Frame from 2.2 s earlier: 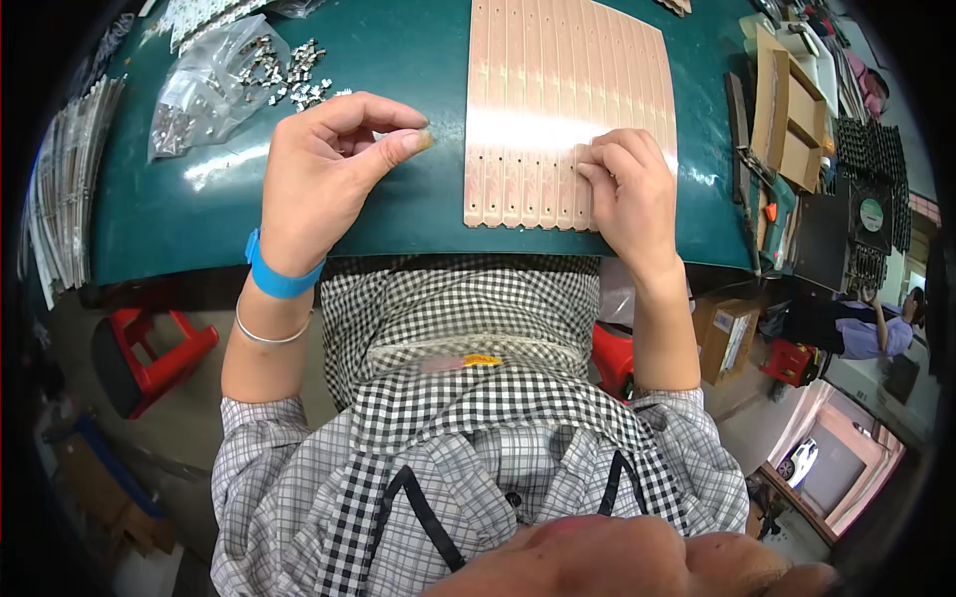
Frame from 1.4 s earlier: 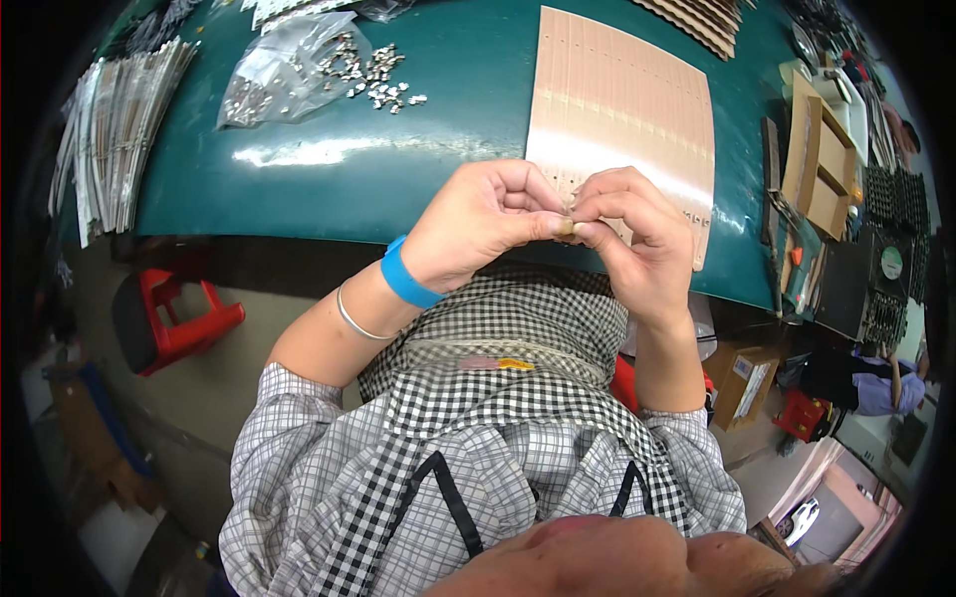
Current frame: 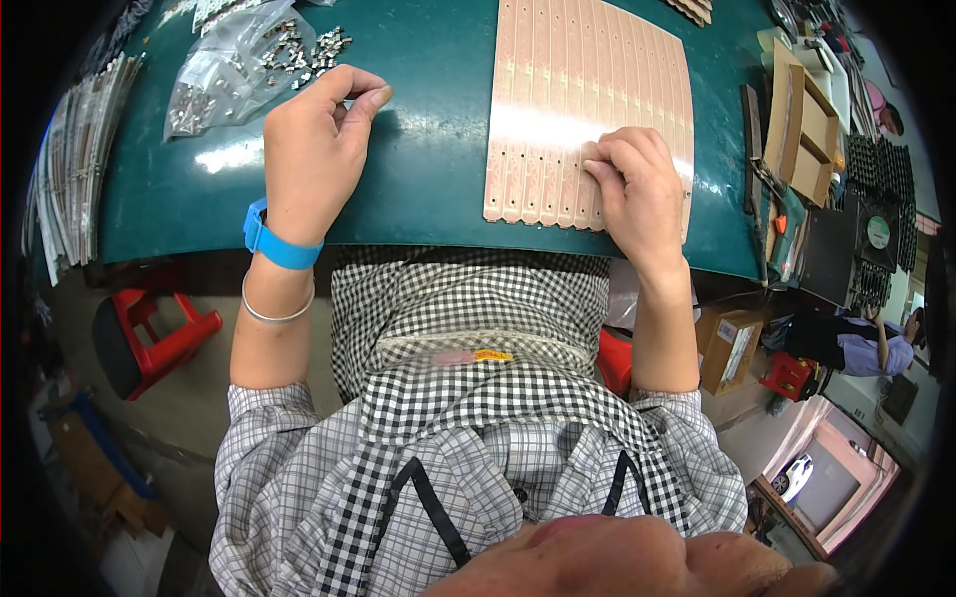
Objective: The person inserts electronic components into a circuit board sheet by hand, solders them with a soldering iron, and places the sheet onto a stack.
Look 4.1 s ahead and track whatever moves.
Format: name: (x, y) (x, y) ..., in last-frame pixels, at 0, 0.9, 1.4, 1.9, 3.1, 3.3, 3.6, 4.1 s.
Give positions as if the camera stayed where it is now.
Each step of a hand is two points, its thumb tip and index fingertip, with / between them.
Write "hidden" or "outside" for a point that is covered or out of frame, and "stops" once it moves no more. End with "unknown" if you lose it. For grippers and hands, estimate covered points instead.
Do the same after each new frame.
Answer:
small metal component: (388, 91) (533, 178) (547, 179) (586, 158) hidden hidden hidden hidden
small metal component: hidden hidden hidden hidden hidden hidden (495, 169) (550, 165)
left hand: (378, 96)/(376, 92) (530, 177)/(537, 179) (534, 172)/(549, 182) (398, 109)/(393, 100) (358, 109)/(348, 105) (387, 122)/(383, 114) (484, 158)/(495, 162) (510, 171)/(515, 153)
right hand: (597, 164)/(604, 158) (542, 188)/(542, 173) (546, 199)/(566, 191) (600, 162)/(605, 155) (582, 162)/(585, 155) (576, 156)/(582, 154) (579, 166)/(586, 150) (559, 173)/(565, 163)

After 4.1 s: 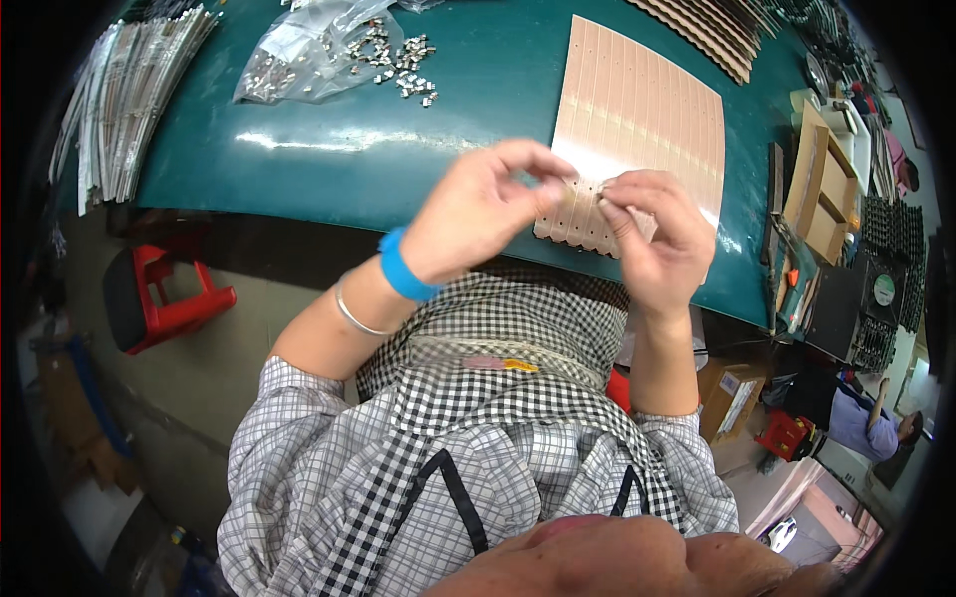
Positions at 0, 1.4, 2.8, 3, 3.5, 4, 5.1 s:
small metal component: hidden (523, 159) (612, 177) hidden hidden hidden hidden
small metal component: hidden hidden hidden (412, 96) (448, 118) (518, 145) hidden
left hand: (565, 194)/(570, 180) (502, 165)/(510, 151) (485, 111)/(492, 85) (430, 99)/(428, 82) (444, 118)/(438, 110) (509, 146)/(519, 134) (442, 120)/(432, 114)
right hand: (607, 202)/(614, 194) (611, 198)/(613, 193) (615, 193)/(618, 185) (607, 191)/(608, 186) (604, 190)/(605, 187) (605, 187)/(606, 180) (590, 188)/(594, 181)

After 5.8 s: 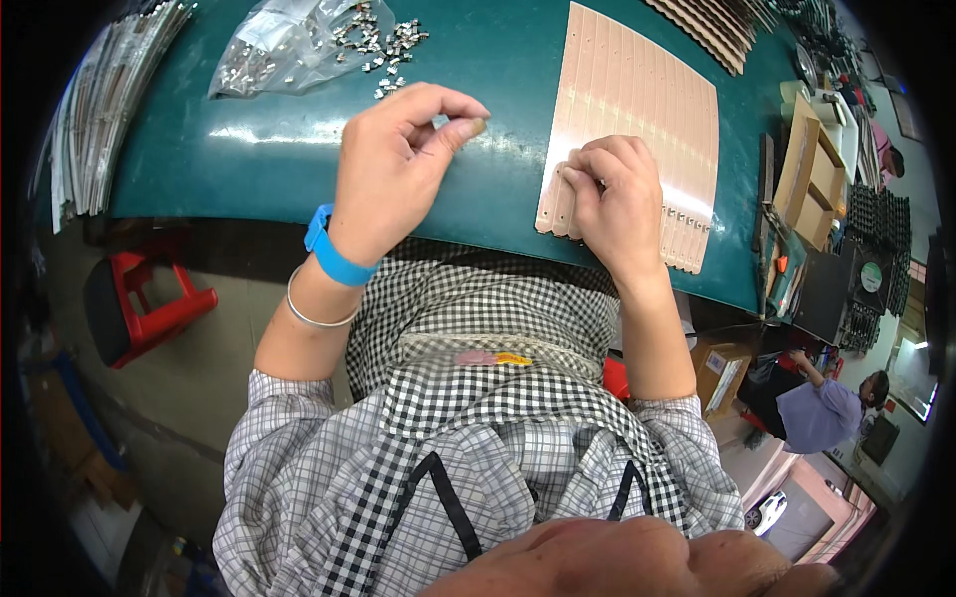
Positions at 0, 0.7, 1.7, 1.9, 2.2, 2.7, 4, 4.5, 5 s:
circuit board sheet, copper and white sides: (636, 127) (636, 127) (636, 127) (636, 127) (636, 127) (638, 141) (663, 172) stops
small metal component: (485, 121) (575, 173) (567, 169) (566, 169) (564, 168) (564, 168) hidden hidden hidden
left hand: (468, 127)/(476, 112) (544, 193)/(535, 161) (528, 223)/(525, 213) (529, 224)/(528, 216) (529, 223)/(531, 210) (516, 213)/(531, 202) (503, 147)/(530, 108) (507, 139)/(534, 119) (500, 141)/(529, 130)
right hand: (580, 172)/(583, 169) (581, 179)/(587, 173) (574, 167)/(575, 163) (570, 166)/(572, 164) (592, 163)/(594, 156) (701, 257)/(705, 243) (744, 286)/(770, 282) stops

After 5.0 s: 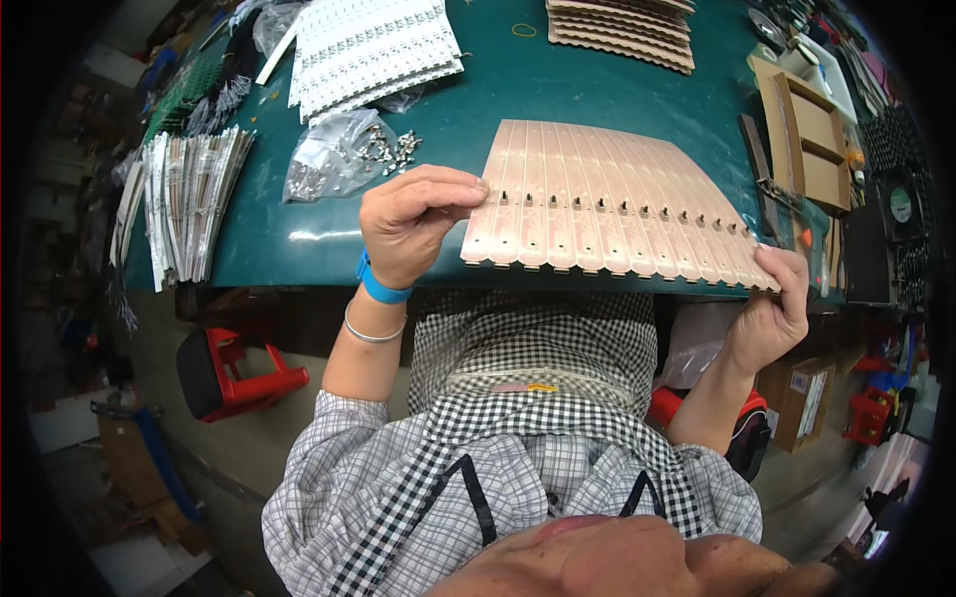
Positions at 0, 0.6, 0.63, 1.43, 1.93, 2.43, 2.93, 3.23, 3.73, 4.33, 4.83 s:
left hand: (474, 206)/(480, 192) (501, 211)/(508, 193) (501, 211)/(509, 195) (475, 195)/(477, 180) (467, 191)/(462, 171) (450, 183)/(448, 156) (455, 184)/(448, 155) (453, 185)/(446, 157) (456, 183)/(452, 155) (463, 184)/(462, 155) (462, 183)/(470, 156)
right hand: (745, 265)/(762, 249) (749, 269)/(766, 252) (751, 270)/(767, 253) (740, 255)/(756, 214) (729, 261)/(741, 227) (729, 265)/(729, 227) (736, 265)/(738, 215) (712, 268)/(711, 229) (720, 256)/(740, 211) (722, 259)/(745, 237) (735, 252)/(768, 213)

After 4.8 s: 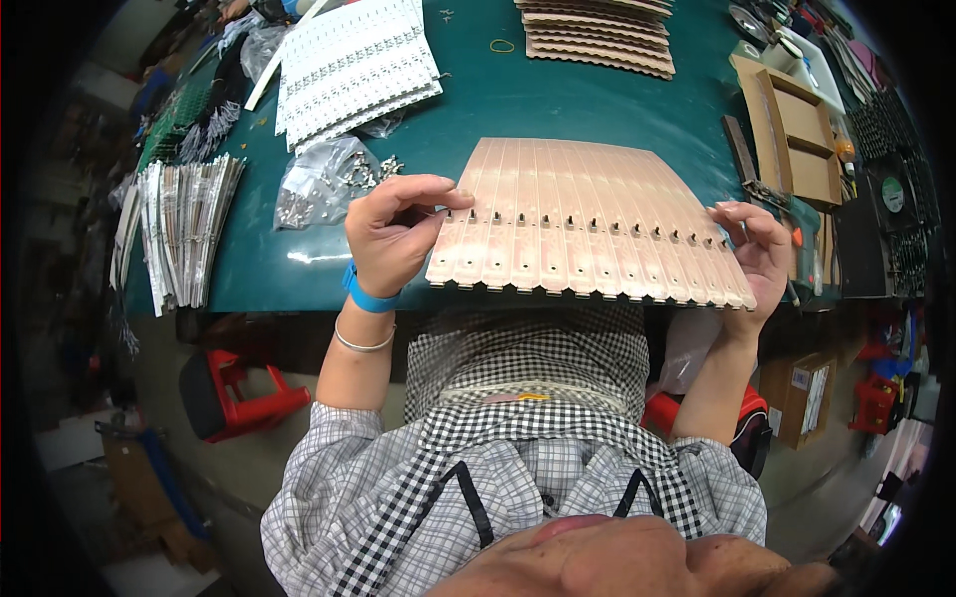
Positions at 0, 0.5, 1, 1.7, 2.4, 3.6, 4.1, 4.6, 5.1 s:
circuit board sheet, copper and white sides: (584, 206) (584, 210) (602, 221) (605, 232) (612, 228) (585, 205) (588, 215) stops
left hand: (443, 207)/(448, 182) (438, 205)/(434, 187) (453, 224)/(461, 206) (515, 273)/(524, 253) (505, 268)/(522, 251) (496, 211)/(485, 208) (490, 213)/(476, 209) (459, 170)/(457, 172) (369, 148)/(387, 134)
right hand: (716, 259)/(750, 217) (686, 219)/(691, 203) (702, 225)/(709, 195) (708, 235)/(716, 203) (711, 235)/(719, 204) (663, 187)/(670, 175) (652, 195)/(659, 195) (785, 290)/(775, 289) (789, 282)/(783, 288)

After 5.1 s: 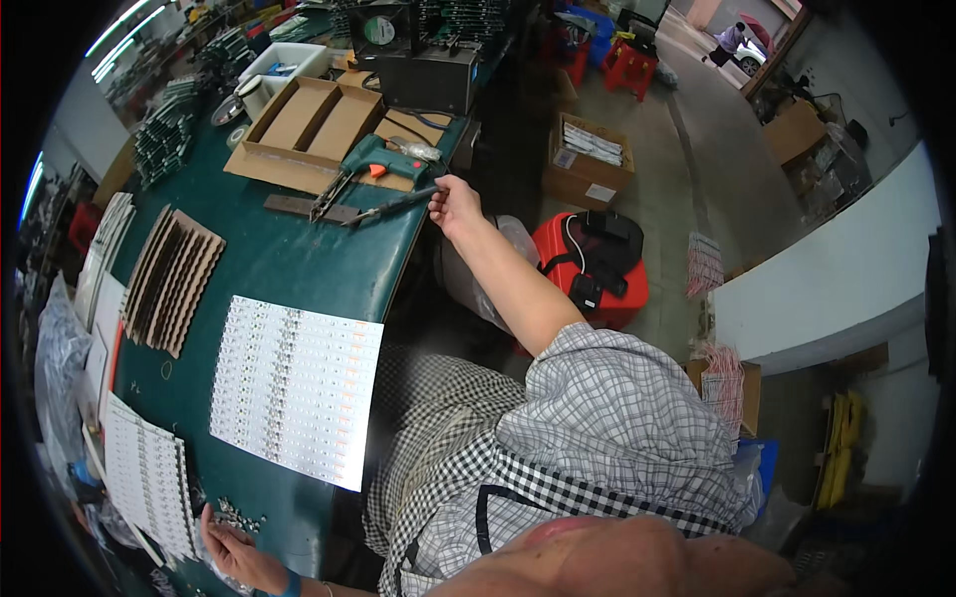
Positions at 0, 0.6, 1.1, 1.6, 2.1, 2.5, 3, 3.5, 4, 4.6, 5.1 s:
soldering iron with dark gray handle: (391, 206) (389, 169) (326, 238) (314, 267) (291, 275) (284, 284) (285, 288) (269, 286) (279, 299) (277, 302) (273, 309)
left hand: (208, 520)/(203, 502) (144, 568)/(167, 568) (127, 454)/(130, 456) (239, 341)/(233, 349) (256, 335)/(249, 334) (257, 338)/(248, 333) (260, 340)/(251, 334) (248, 354)/(240, 353) (253, 353)/(244, 347) (255, 350)/(246, 348) (248, 364)/(239, 361)
right hand: (438, 177)/(442, 186) (401, 184)/(409, 171) (351, 247)/(341, 221) (330, 267)/(327, 248) (306, 278)/(301, 259) (301, 288)/(297, 267) (305, 294)/(302, 269) (296, 274)/(296, 254) (300, 303)/(298, 281) (302, 305)/(298, 282) (299, 313)/(298, 288)

